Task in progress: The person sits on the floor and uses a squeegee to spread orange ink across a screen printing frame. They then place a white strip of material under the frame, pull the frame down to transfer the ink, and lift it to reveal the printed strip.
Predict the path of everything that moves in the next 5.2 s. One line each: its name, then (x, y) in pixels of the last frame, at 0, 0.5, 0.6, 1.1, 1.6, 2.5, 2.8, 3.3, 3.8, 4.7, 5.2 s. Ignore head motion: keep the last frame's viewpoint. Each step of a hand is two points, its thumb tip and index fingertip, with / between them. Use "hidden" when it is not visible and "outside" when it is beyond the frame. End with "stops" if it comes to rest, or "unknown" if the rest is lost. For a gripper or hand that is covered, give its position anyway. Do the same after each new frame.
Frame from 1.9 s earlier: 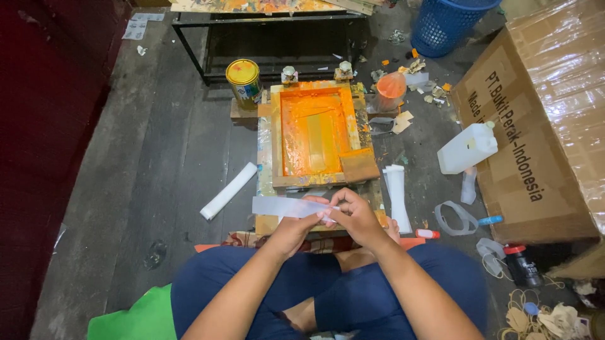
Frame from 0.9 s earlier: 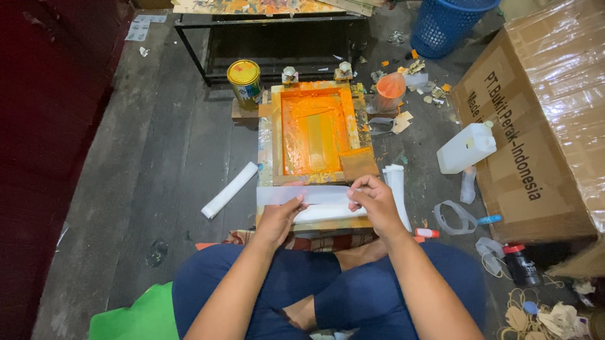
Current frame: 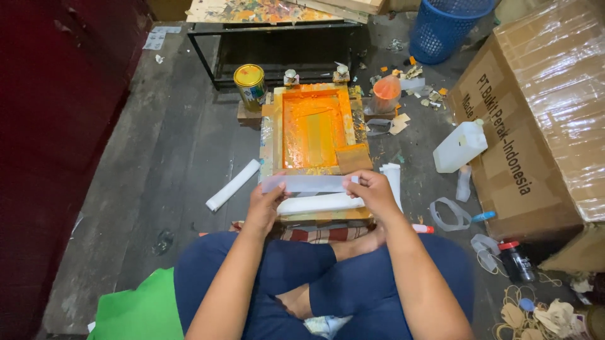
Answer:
translucent white strip: (310, 183) (320, 181) (321, 182) (348, 203) (341, 198) (311, 178) (312, 178) (299, 171) (316, 167) (305, 195) (298, 196)
left hand: (285, 184)/(282, 174) (281, 185)/(278, 180) (281, 186)/(279, 180) (312, 204)/(311, 194) (300, 195)/(299, 188) (275, 181)/(272, 178) (298, 188)/(295, 184) (294, 179)/(293, 174) (310, 191)/(308, 181) (297, 200)/(296, 190) (288, 207)/(289, 194)
right hand: (347, 185)/(344, 180) (351, 182)/(347, 175) (343, 189)/(342, 184) (318, 203)/(315, 189) (328, 195)/(323, 187) (350, 175)/(344, 169) (351, 175)/(346, 169) (328, 191)/(324, 187) (317, 197)/(319, 196) (340, 179)/(328, 152) (339, 179)/(329, 154)

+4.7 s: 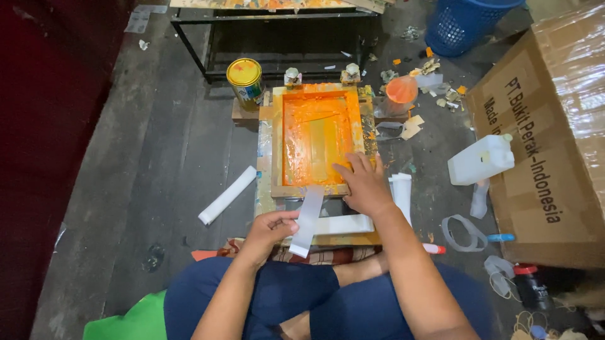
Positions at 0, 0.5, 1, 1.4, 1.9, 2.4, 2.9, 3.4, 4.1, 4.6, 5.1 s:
translucent white strip: (307, 220) (299, 224) (307, 226) (308, 213) (307, 173) (316, 168) (317, 167) (316, 168) (314, 178) hidden hidden
wooden screen printing frame with orange ink: (318, 140) (316, 139) (317, 128) (316, 110) (315, 109) (314, 109) (315, 109) (314, 110) (314, 124) (316, 136) (316, 139)
small wooden squeegee: (362, 173) (361, 171) (366, 152) (370, 120) (370, 119) (369, 119) (369, 119) (368, 120) (366, 148) (362, 171) (360, 177)
left hand: (298, 227)/(297, 213) (288, 236)/(289, 219) (290, 246)/(294, 228) (300, 217)/(302, 201) (314, 203)/(310, 198) (329, 211)/(319, 191) (328, 213)/(319, 190) (328, 213)/(319, 191) (287, 188)/(259, 160) (291, 190)/(277, 176) (287, 195)/(272, 181)
right hand: (347, 198)/(334, 167) (345, 197)/(335, 169) (347, 181)/(347, 160) (350, 145)/(361, 124) (351, 143)/(362, 121) (352, 143)/(363, 121) (350, 143)/(362, 121) (350, 144)/(361, 123) (346, 175)/(356, 145) (345, 197)/(342, 164) (347, 198)/(345, 164)

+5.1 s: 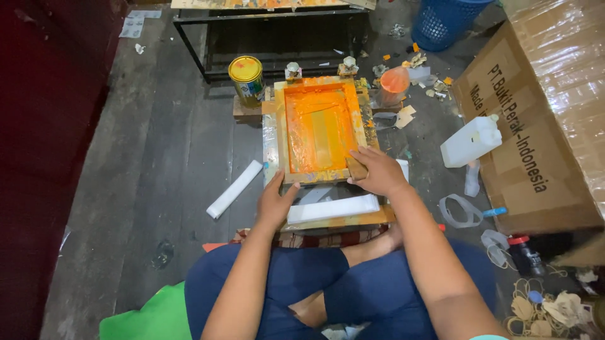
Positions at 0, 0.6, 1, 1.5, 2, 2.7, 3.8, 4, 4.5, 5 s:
small wooden squeegee: (364, 164) (343, 138) (325, 124) (324, 140) (330, 166) (331, 157) (325, 140) (327, 153) (329, 174) (332, 171)
left hand: (299, 182)/(282, 171) (287, 173)/(281, 165) (291, 165)/(282, 152) (297, 176)/(280, 157) (295, 195)/(283, 173) (298, 205)/(284, 180) (301, 196)/(283, 163) (303, 202)/(283, 169) (304, 210)/(284, 176) (306, 211)/(286, 179)
right hand: (353, 184)/(350, 152) (342, 144)/(341, 147) (324, 128)/(317, 129) (321, 151)/(311, 131) (327, 173)/(319, 161) (327, 162)/(322, 158) (321, 154)/(312, 134) (326, 169)/(316, 149) (334, 189)/(318, 166) (336, 189)/(322, 166)

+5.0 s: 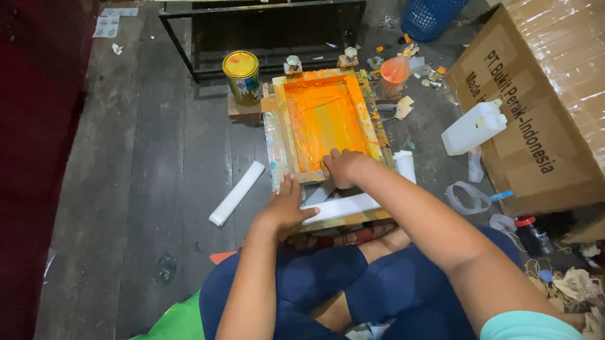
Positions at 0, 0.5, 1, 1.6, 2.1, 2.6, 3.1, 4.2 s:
small wooden squeegee: (340, 167) (334, 142) (329, 127) (331, 143) (338, 168) (340, 168) (338, 141) (342, 167)
left hand: (322, 210)/(295, 179) (319, 193)/(292, 164) (317, 180)/(290, 155) (317, 185)/(290, 157) (318, 203)/(293, 171) (320, 206)/(294, 177) (319, 188)/(292, 163) (310, 189)/(292, 171)
right hand: (347, 185)/(329, 163) (329, 147)/(324, 149) (321, 130)/(319, 135) (327, 153)/(319, 142) (341, 180)/(324, 164) (341, 184)/(324, 162) (339, 146)/(331, 151) (342, 178)/(327, 162)

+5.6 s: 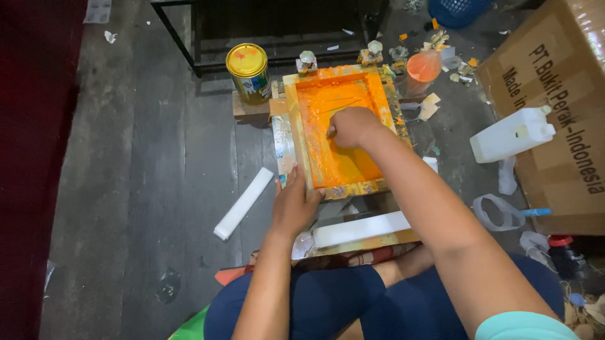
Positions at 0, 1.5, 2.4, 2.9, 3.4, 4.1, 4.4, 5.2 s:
small wooden squeegee: (347, 131) (360, 183) (343, 138) (351, 168) (356, 178) (342, 130) (343, 142) (355, 180)
left hand: (323, 190)/(299, 167) (330, 226)/(306, 194) (327, 198)/(300, 170) (326, 216)/(303, 183) (332, 222)/(305, 187) (328, 198)/(301, 169) (329, 200)/(301, 170) (330, 227)/(307, 192)
right hand: (342, 138)/(335, 137) (363, 196)/(341, 173) (342, 151)/(329, 137) (354, 184)/(336, 162) (360, 187)/(341, 173) (340, 138)/(331, 136) (346, 154)/(331, 140) (361, 191)/(341, 174)

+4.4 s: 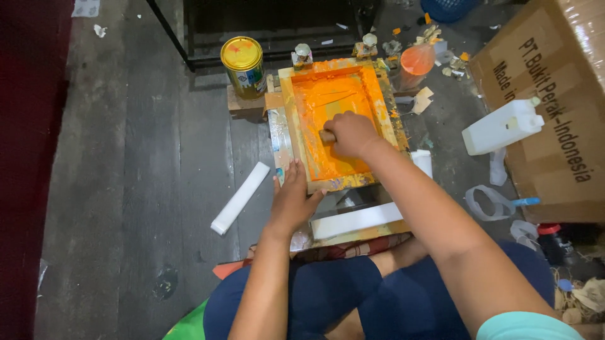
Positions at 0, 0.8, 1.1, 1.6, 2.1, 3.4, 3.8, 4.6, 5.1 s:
small wooden squeegee: (339, 134) (352, 171) (352, 159) (336, 122) (343, 147) (339, 131) (338, 133) (351, 173) (351, 169)
left hand: (327, 190)/(299, 161) (329, 217)/(305, 183) (326, 201)/(302, 170) (325, 185)/(299, 156) (326, 198)/(300, 165) (327, 185)/(300, 156) (323, 180)/(298, 152) (325, 204)/(301, 170) (325, 192)/(300, 162)
right hand: (343, 145)/(327, 132) (358, 181)/(338, 165) (357, 165)/(335, 162) (337, 126)/(326, 126) (345, 162)/(331, 144) (335, 127)/(326, 128) (331, 126)/(332, 133) (350, 190)/(337, 165) (356, 177)/(339, 167)

